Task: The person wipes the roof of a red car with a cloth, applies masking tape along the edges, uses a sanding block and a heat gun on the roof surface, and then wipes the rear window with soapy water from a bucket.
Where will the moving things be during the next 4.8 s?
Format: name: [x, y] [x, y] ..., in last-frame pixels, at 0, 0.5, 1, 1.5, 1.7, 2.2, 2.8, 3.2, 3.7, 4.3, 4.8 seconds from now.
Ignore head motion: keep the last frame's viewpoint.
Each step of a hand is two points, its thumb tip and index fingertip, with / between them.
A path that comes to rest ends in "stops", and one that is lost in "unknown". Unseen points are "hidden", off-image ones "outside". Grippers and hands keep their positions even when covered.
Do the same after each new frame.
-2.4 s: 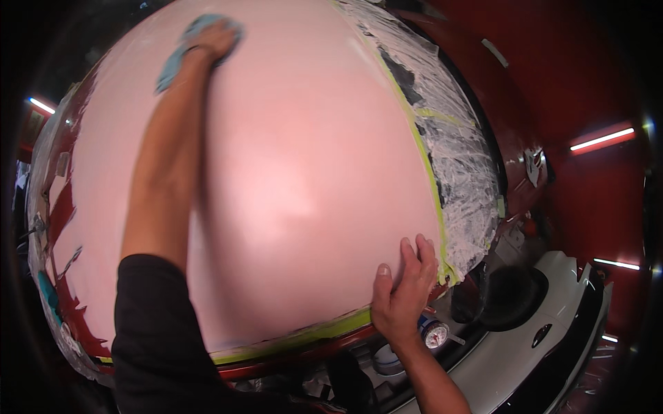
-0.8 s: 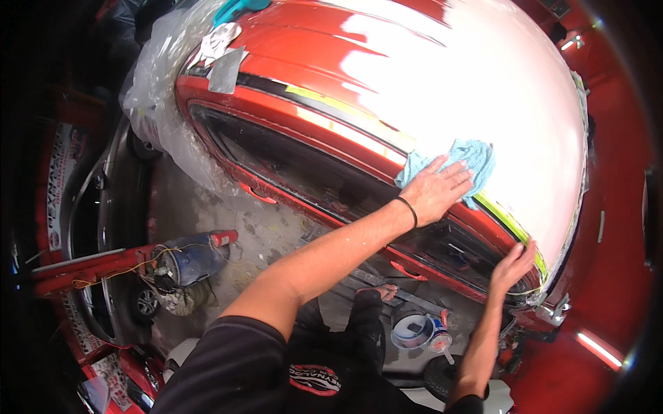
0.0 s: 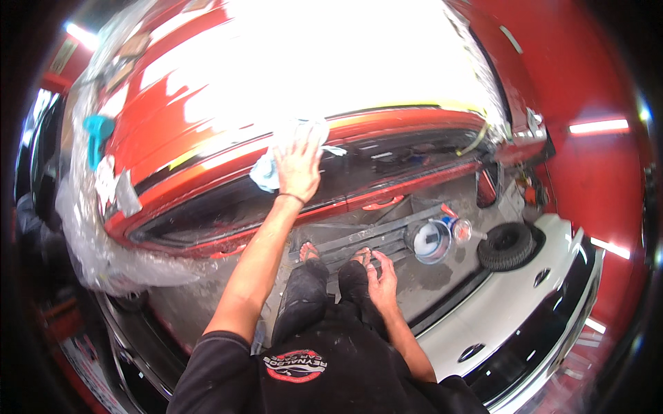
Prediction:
light blue cloth: [290, 155] [408, 113] [448, 105] [449, 106] [444, 111] [436, 113] [446, 113] stops
masking sheet with yellow-green tape: [487, 98] [487, 98] [487, 98] [487, 98] [487, 98] [487, 98] [487, 98] [487, 98] [470, 93] [467, 97] [473, 111]
left hand: [316, 152]/[316, 130] [425, 126]/[443, 115] [455, 118]/[470, 115] [460, 120]/[460, 108] [470, 118]/[470, 103] [473, 112]/[476, 95] [472, 110]/[469, 90] [473, 114]/[468, 90] stops
right hand: [372, 267]/[377, 254] [386, 329]/[388, 326] [391, 322]/[389, 321] [410, 320]/[408, 319] [426, 309]/[423, 308] [471, 197]/[468, 194] [470, 138]/[475, 138] [480, 134]/[484, 133] [468, 63]/[463, 52] [475, 75]/[471, 67] [492, 108]/[488, 95]

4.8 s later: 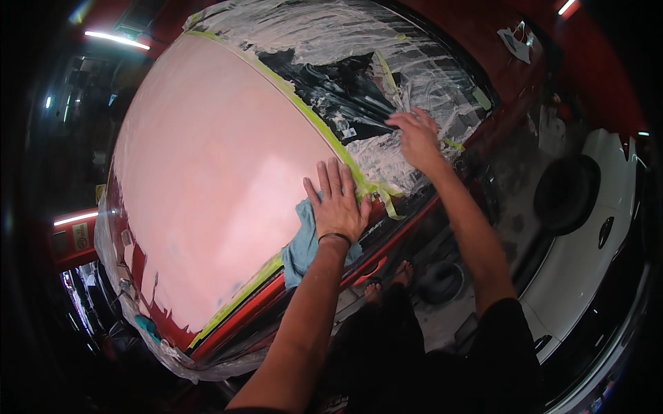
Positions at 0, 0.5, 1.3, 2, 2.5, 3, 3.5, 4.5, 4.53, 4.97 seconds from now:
masking sheet with yellow-green tape: [406, 129] [412, 133] [425, 129] [421, 131] [427, 142] [415, 143] [419, 135] [426, 136] [426, 135] [435, 116]
right hand: [408, 136]/[389, 123] [383, 169]/[366, 160] [389, 195]/[383, 188] [386, 186]/[385, 177] [379, 195]/[374, 185] [422, 136]/[421, 134] [414, 152]/[415, 146] [413, 178]/[408, 172] [415, 174]/[410, 168] [468, 96]/[465, 93]

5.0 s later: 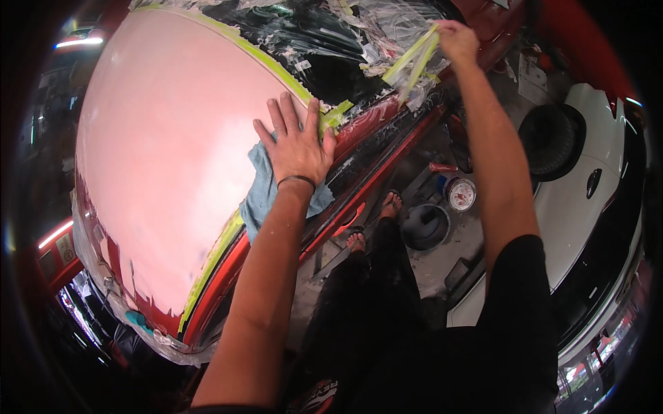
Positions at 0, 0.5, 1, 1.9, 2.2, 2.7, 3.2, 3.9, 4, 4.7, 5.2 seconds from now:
masking sheet with yellow-green tape: [402, 50] [403, 36] [393, 39] [380, 44] [378, 34] [384, 45] [408, 45] [427, 48] [425, 46] [416, 33] [402, 28]
right hand: [437, 26]/[434, 23] outside unknown

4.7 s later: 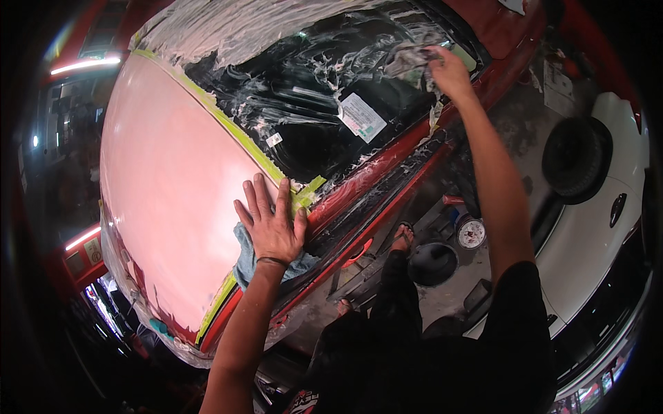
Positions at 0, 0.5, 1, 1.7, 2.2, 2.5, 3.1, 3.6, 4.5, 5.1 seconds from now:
light blue cloth: [255, 259] [256, 260] [261, 257] [267, 252] [277, 241] [275, 267] stops
masking sheet with yellow-green tape: [416, 66] [396, 66] [404, 59] [428, 234] [436, 371] [430, 391] [384, 410] outside outside outside
right hand: [432, 62]/[426, 52] [355, 108]/[383, 74] [384, 85]/[390, 64] [452, 250]/[444, 236] [440, 381]/[439, 372] [425, 402]/[425, 396] [378, 409]/[379, 401] outside outside outside

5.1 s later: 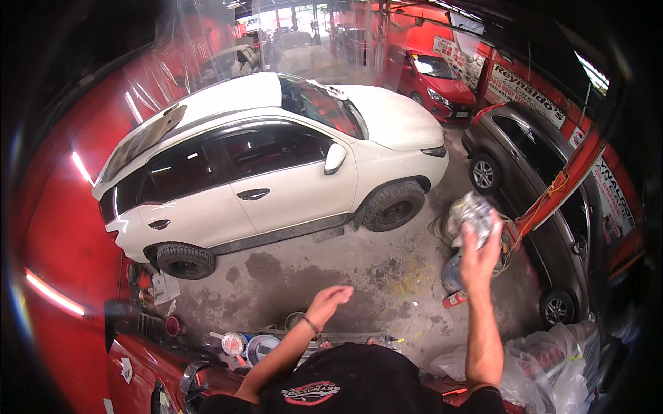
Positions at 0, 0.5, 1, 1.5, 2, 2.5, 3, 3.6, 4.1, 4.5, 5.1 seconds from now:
light blue cloth: outside outside outside outside outside outside outside [258, 374] [271, 359] [274, 353] [250, 359]
left hand: [346, 291]/[351, 290] [274, 378]/[270, 377] [275, 355]/[277, 360] [280, 372]/[281, 378] [294, 413]/outside outside outside [267, 381]/[262, 382] [298, 370]/[295, 372] [297, 366]/[297, 366] [238, 358]/[240, 351]

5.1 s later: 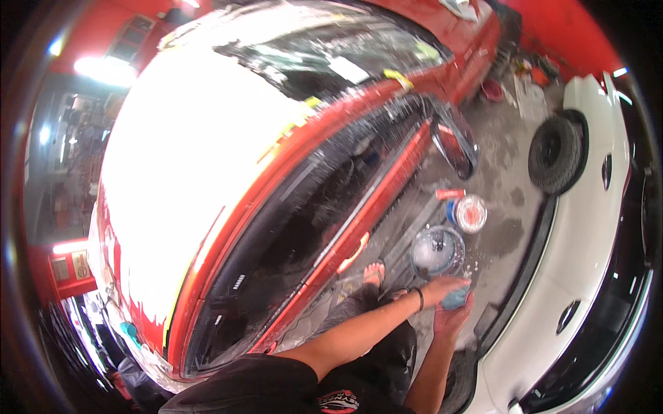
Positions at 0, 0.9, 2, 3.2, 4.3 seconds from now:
light blue cloth: [454, 297] [265, 76] [380, 48] [303, 20] [363, 47]
left hand: [466, 285]/[471, 282] [219, 97]/[214, 86] [227, 95]/[222, 83] [220, 97]/[216, 86] [212, 100]/[210, 90]
right hand: [475, 295]/[468, 281] [265, 98]/[259, 84] [375, 46]/[380, 42] [288, 30]/[287, 28] [357, 55]/[359, 46]

